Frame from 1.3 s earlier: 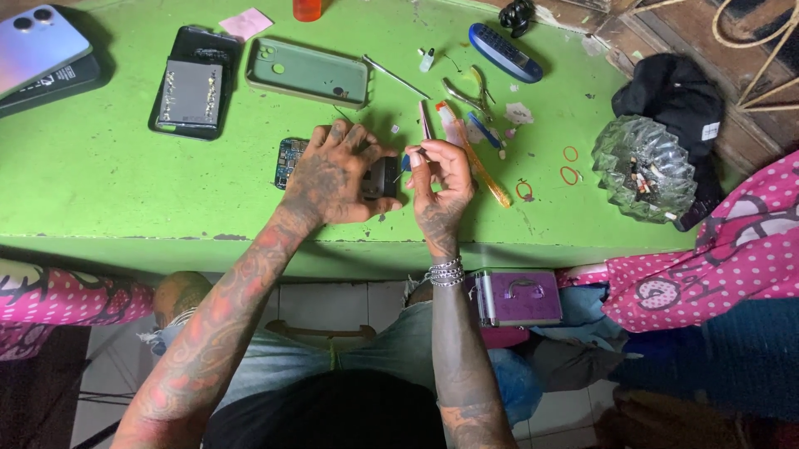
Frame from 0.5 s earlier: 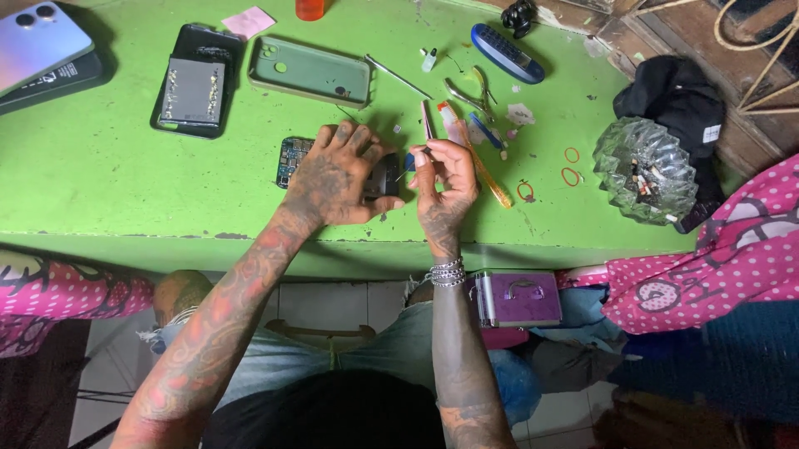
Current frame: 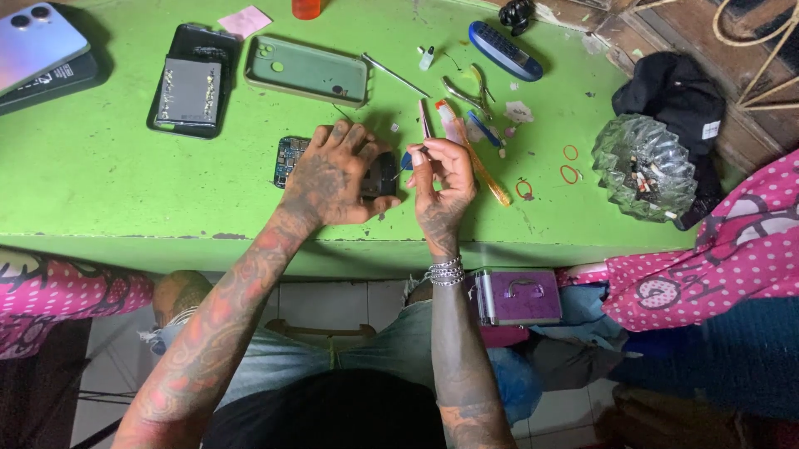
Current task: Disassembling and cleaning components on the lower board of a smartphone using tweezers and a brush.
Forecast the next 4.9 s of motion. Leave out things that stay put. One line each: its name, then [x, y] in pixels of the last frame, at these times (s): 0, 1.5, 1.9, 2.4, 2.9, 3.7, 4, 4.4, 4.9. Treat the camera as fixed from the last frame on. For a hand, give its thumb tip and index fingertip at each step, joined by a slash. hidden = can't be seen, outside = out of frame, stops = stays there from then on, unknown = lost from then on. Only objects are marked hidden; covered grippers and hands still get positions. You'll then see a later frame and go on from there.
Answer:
small black phone board piece: [387, 175] [387, 175] [387, 175] [387, 175] [390, 167] [377, 146] [375, 143] [372, 142] [364, 102]
left hand: [390, 209]/[380, 154] [392, 205]/[389, 154] [393, 206]/[388, 154] [396, 210]/[383, 152] [396, 205]/[386, 140] [394, 179]/[368, 109] [391, 178]/[366, 109] [374, 163]/[366, 110] [361, 155]/[332, 104]
right hand: [417, 153]/[425, 141] [415, 152]/[424, 140] [418, 151]/[430, 141] [428, 148]/[440, 136] [404, 155]/[410, 138] [389, 145]/[384, 145] [385, 144]/[380, 145] [374, 160]/[380, 149] [363, 126]/[374, 114]

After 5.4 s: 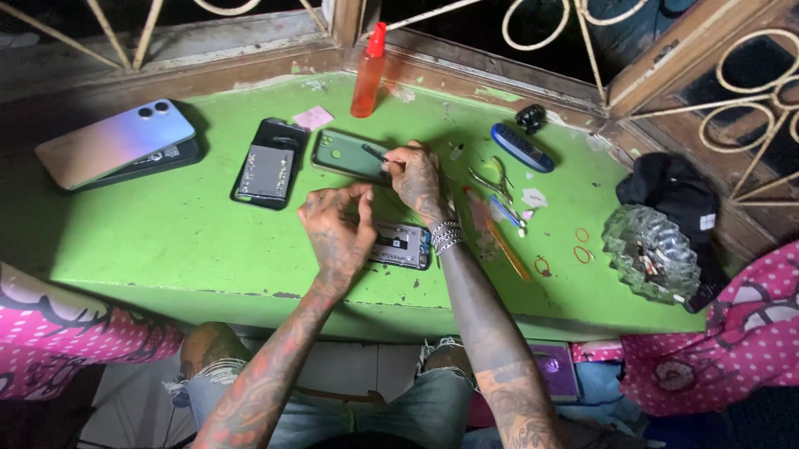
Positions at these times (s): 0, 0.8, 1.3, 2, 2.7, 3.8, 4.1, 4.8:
orange toothbrush: [497, 234] [497, 234] [497, 234] [489, 222] [488, 210] [489, 208] [492, 204] [481, 202]
small black phone board piece: [375, 153] [374, 157] [379, 172] [381, 193] [375, 226] hidden hidden hidden
tiny clear dropper bottle: [456, 152] [456, 152] [456, 152] [456, 152] [456, 152] [456, 152] [456, 152] [412, 159]
left hand: [368, 198]/[367, 194] [360, 193]/[357, 185] [360, 189]/[355, 179] [364, 195]/[363, 181] [369, 202]/[369, 197] [459, 166]/[435, 155] [459, 173]/[438, 156] [416, 168]/[418, 155]
right hand: [385, 165]/[386, 157] [393, 156]/[387, 153] [397, 174]/[388, 167] [485, 221]/[489, 218] [491, 219]/[491, 215] [490, 224]/[490, 219] [495, 222]/[495, 216] [484, 220]/[488, 211]

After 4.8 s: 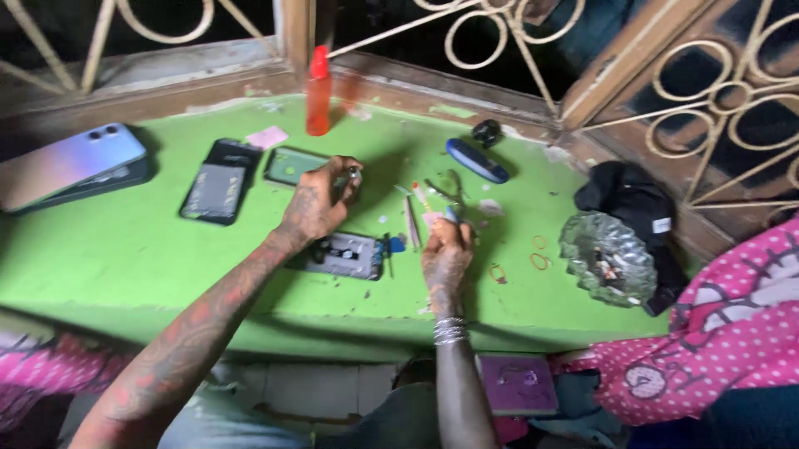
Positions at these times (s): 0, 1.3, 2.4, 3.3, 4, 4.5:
orange toothbrush: [431, 213] [351, 208] [347, 214] [362, 208] [358, 208] [370, 197]
tiny clear dropper bottle: [353, 173] [335, 213] [335, 217] [323, 194] [322, 193] [317, 187]
left hand: [357, 181]/[359, 169] [343, 221]/[332, 214] [342, 225]/[329, 222] [324, 202]/[321, 194] [320, 199]/[319, 191] [321, 196]/[318, 178]
right hand: [435, 231]/[438, 222] [344, 213]/[351, 215] [349, 219]/[352, 213] [377, 223]/[374, 212] [371, 222]/[372, 208] [369, 204]/[373, 198]

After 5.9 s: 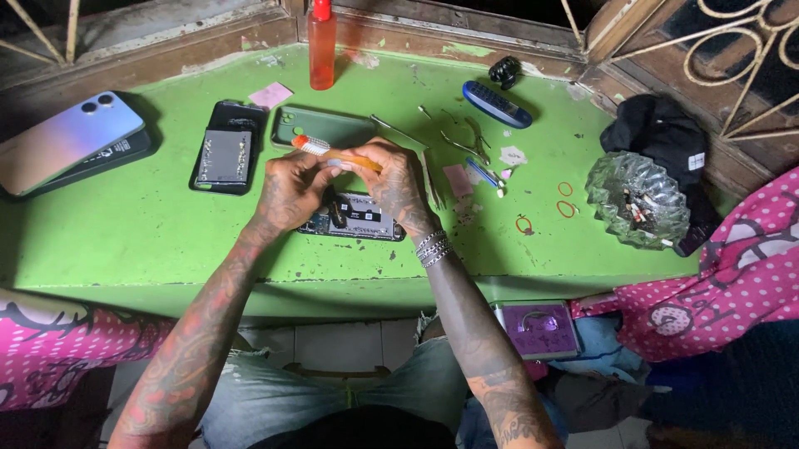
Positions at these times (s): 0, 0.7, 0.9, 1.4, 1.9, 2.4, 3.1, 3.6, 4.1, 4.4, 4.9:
orange toothbrush: [342, 156] [334, 156] [338, 156] [347, 153] [404, 177] stops
small black phone board piece: [336, 212] [336, 212] [336, 212] [336, 212] [336, 212] [336, 212] [336, 212] [336, 212] [336, 212] [336, 209] [329, 172]
tiny clear dropper bottle: [332, 165] [330, 166] [332, 165] [341, 166] [347, 113] [379, 90] stops
left hand: [344, 170]/[342, 158] [344, 175]/[334, 166] [347, 175]/[338, 163] [350, 177]/[347, 161] [351, 122]/[350, 107] [382, 106]/[375, 92] [376, 94]/[369, 74] [320, 190]/[317, 181] [334, 197]/[321, 193] [329, 192]/[316, 188] [317, 137]/[311, 138]
right hand: [343, 164]/[343, 154] [342, 162]/[355, 162] [344, 160]/[354, 164] [350, 160]/[368, 173] [414, 182]/[421, 181] [420, 185]/[425, 184] [417, 184]/[422, 186] stops

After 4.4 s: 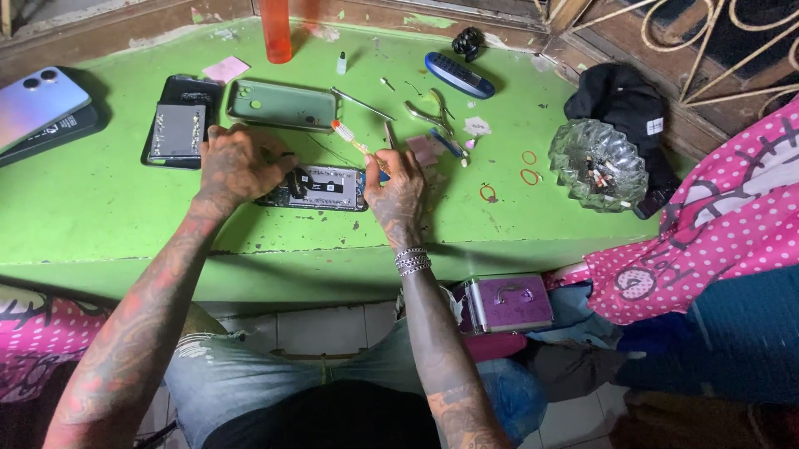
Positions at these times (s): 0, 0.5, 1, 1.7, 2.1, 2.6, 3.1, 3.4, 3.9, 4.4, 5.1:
orange toothbrush: [363, 151] [365, 147] [340, 146] [332, 146] [331, 145] [330, 144] [333, 140] [353, 126] [353, 125] [343, 133] [327, 148]
small black phone board piece: [295, 181] [283, 141] [292, 134] [280, 133] [287, 142] [287, 117] [291, 136] [299, 129] [296, 125] [296, 128] [292, 119]
left hand: [288, 165]/[275, 162] [270, 107]/[265, 109] [274, 115]/[272, 105] [279, 126]/[273, 120] [287, 136]/[284, 114] [284, 132]/[282, 113] [288, 146]/[288, 128] [288, 147]/[292, 132] [286, 146]/[289, 132] [291, 147]/[290, 132] [292, 142]/[293, 133]
right hand: [369, 156]/[377, 157] [373, 156]/[378, 152] [357, 163]/[350, 150] [360, 163]/[347, 147] [359, 165]/[346, 149] [357, 164]/[348, 150] [360, 160]/[350, 147] [375, 154]/[368, 138] [374, 155]/[367, 139] [368, 157]/[360, 142] [356, 165]/[346, 154]

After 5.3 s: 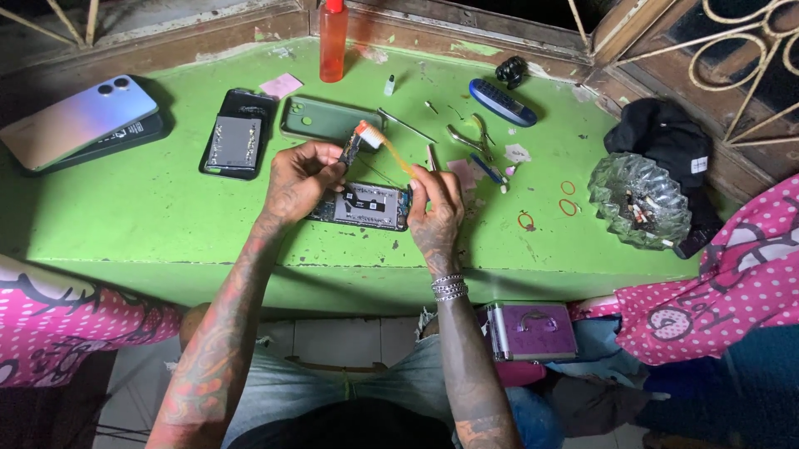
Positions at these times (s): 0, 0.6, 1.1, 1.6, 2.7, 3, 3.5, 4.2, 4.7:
orange toothbrush: [393, 153] [385, 159] [385, 161] [381, 163] [376, 166] [376, 168] [374, 173] [391, 155] [400, 150]
small black phone board piece: [350, 151] [348, 154] [346, 153] [344, 151] [349, 135] [345, 131] [342, 131] [350, 151] [357, 146]
left hand: [343, 168]/[343, 155] [343, 168]/[342, 154] [343, 167]/[343, 156] [345, 168]/[343, 156] [341, 162]/[342, 147] [335, 159]/[338, 142] [332, 158]/[332, 138] [335, 164]/[342, 146] [337, 167]/[346, 149]
right hand: [416, 180]/[411, 166] [409, 183]/[404, 171] [409, 184]/[403, 170] [407, 184]/[401, 172] [402, 186]/[396, 175] [401, 188]/[396, 178] [397, 190]/[391, 179] [416, 183]/[411, 169] [419, 181]/[416, 167]

